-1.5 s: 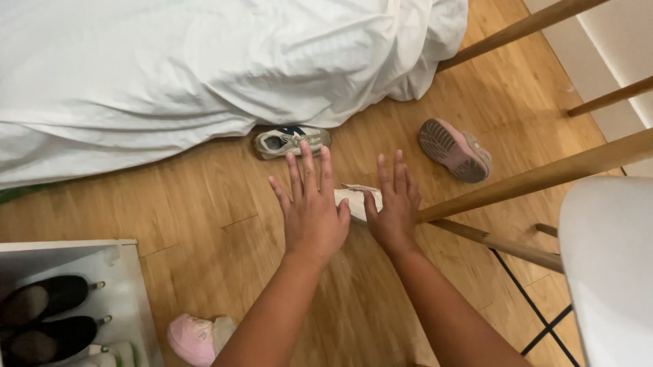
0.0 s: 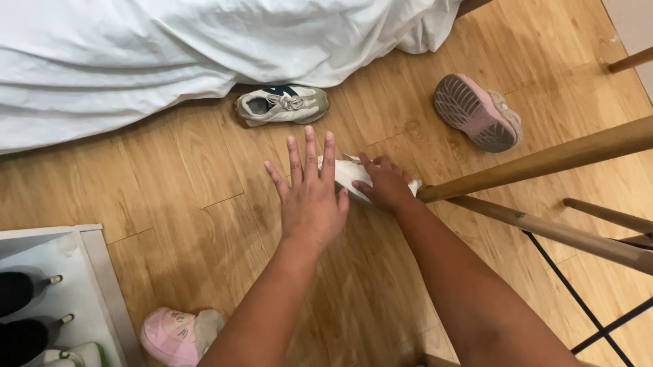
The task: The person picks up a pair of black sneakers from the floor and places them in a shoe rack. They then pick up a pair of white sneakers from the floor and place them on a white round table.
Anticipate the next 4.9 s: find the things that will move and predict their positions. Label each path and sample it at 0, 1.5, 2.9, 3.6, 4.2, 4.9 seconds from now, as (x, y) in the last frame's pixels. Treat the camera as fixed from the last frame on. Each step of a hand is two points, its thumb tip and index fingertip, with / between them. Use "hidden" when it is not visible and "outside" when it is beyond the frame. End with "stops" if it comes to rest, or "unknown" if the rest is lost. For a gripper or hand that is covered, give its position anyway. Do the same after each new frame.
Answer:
white lace-up sneaker: (362, 178) (298, 90) hidden hidden hidden hidden
left hand: (344, 191)/(327, 134) (364, 229)/(224, 125) unknown
right hand: (353, 187)/(361, 154) (255, 149)/(332, 37) unknown

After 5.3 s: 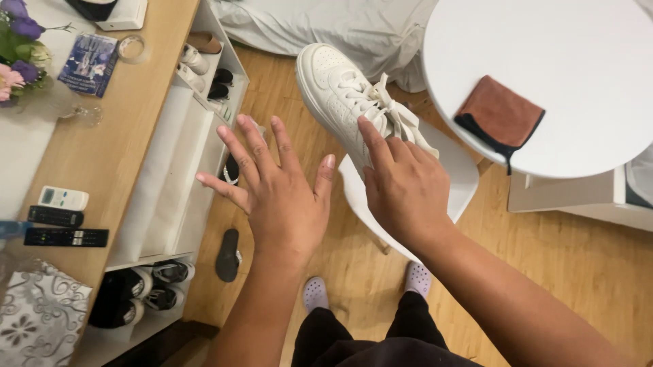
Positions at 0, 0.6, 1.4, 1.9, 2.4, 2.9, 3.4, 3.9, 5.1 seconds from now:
white lace-up sneaker: (360, 110) (465, 75) (630, 9) outside outside outside outside outside outside
left hand: (328, 159)/(269, 121) (425, 143)/(359, 109) (585, 80)/(521, 37) outside outside outside outside outside outside
right hand: (369, 171)/(361, 118) (483, 133)/(471, 90) (606, 73)/(637, 18) outside outside outside outside outside outside

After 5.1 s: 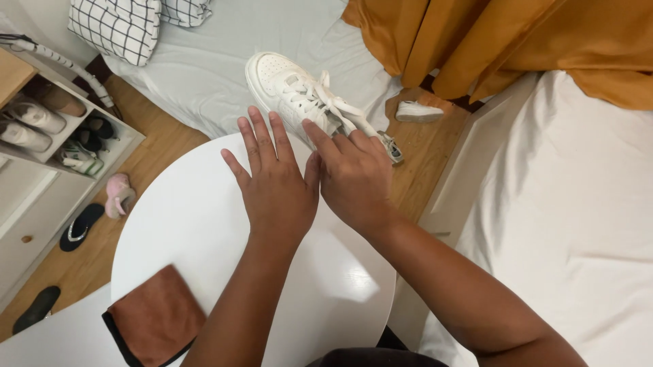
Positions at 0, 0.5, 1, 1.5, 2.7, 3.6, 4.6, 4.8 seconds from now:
white lace-up sneaker: (308, 106) (323, 100) (396, 74) (454, 33) (511, 27) (523, 10) outside outside
left hand: (318, 156)/(269, 117) (322, 149)/(285, 112) (383, 120)/(347, 87) (436, 78)/(400, 47) (477, 83)/(458, 43) (499, 59)/(461, 42) (538, 35)/(516, 38) (545, 26)/(515, 38)
right hand: (324, 151)/(308, 121) (332, 145)/(320, 116) (397, 128)/(392, 86) (451, 89)/(451, 45) (498, 81)/(508, 36) (509, 52)/(535, 6) (561, 28)/outside (554, 28)/outside

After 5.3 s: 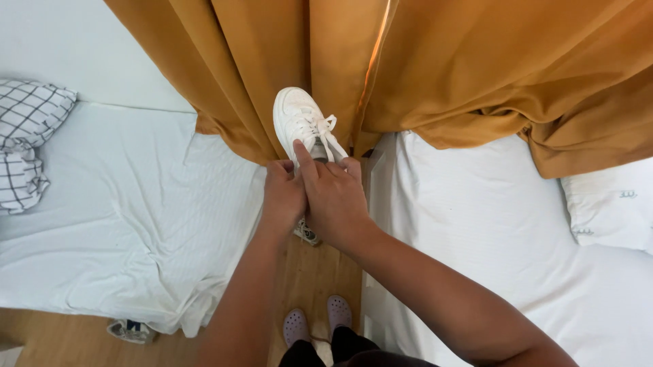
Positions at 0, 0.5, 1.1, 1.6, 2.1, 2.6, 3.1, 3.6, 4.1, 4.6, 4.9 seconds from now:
white lace-up sneaker: (310, 138) (298, 143) (314, 122) (336, 117) (336, 149) (332, 157) (334, 170) (332, 180) (328, 178) (328, 183) (326, 186)
left hand: (307, 164)/(290, 165) (293, 169)/(283, 169) (307, 152)/(297, 149) (315, 149)/(294, 118) (303, 167)/(293, 131) (299, 174)/(298, 140) (302, 181)/(306, 151) (302, 183)/(305, 158) (299, 188)/(302, 164) (299, 192)/(299, 172) (298, 198)/(298, 181)
right hand: (312, 196)/(302, 143) (299, 203)/(293, 150) (315, 187)/(319, 168) (326, 181)/(334, 166) (318, 199)/(327, 187) (308, 196)/(316, 185) (314, 194)/(321, 186) (313, 198)/(320, 193) (312, 198)/(318, 192) (312, 203)/(319, 196) (311, 206)/(318, 200)

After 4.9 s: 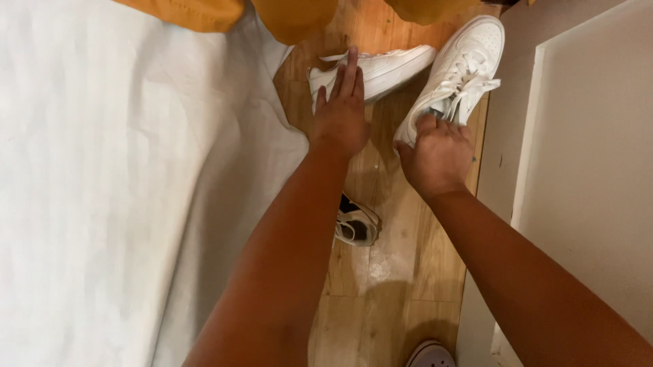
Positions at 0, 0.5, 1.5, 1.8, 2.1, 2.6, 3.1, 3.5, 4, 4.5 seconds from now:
white lace-up sneaker: (454, 87) (458, 88) (475, 81) (532, 53) outside hidden hidden hidden hidden hidden
white lace-up sneaker: (369, 76) (369, 76) (371, 75) (410, 39) (519, 7) hidden hidden hidden hidden hidden
left hand: (358, 119)/(356, 66) (352, 122)/(350, 73) (375, 134)/(379, 111) (416, 142)/(427, 99) (547, 280)/(632, 234) unknown
right hand: (398, 148)/(421, 132) (403, 153)/(424, 137) (410, 157)/(434, 139) (436, 169)/(459, 155) (579, 321)/(644, 330) unknown

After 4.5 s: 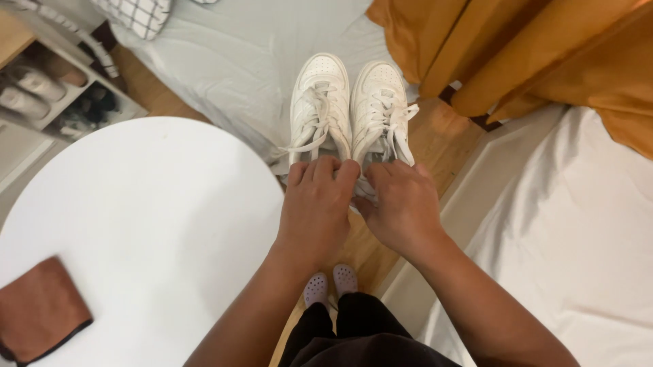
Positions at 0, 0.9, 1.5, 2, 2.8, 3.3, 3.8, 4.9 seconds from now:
white lace-up sneaker: (381, 125) (279, 209) (163, 299) (109, 323) outside outside outside outside
white lace-up sneaker: (320, 119) (194, 213) (50, 328) outside outside outside outside hidden
left hand: (335, 198)/(351, 178) (229, 302)/(236, 286) outside outside outside outside outside outside
right hand: (355, 202)/(368, 185) (260, 301)/(268, 282) outside outside outside outside outside outside

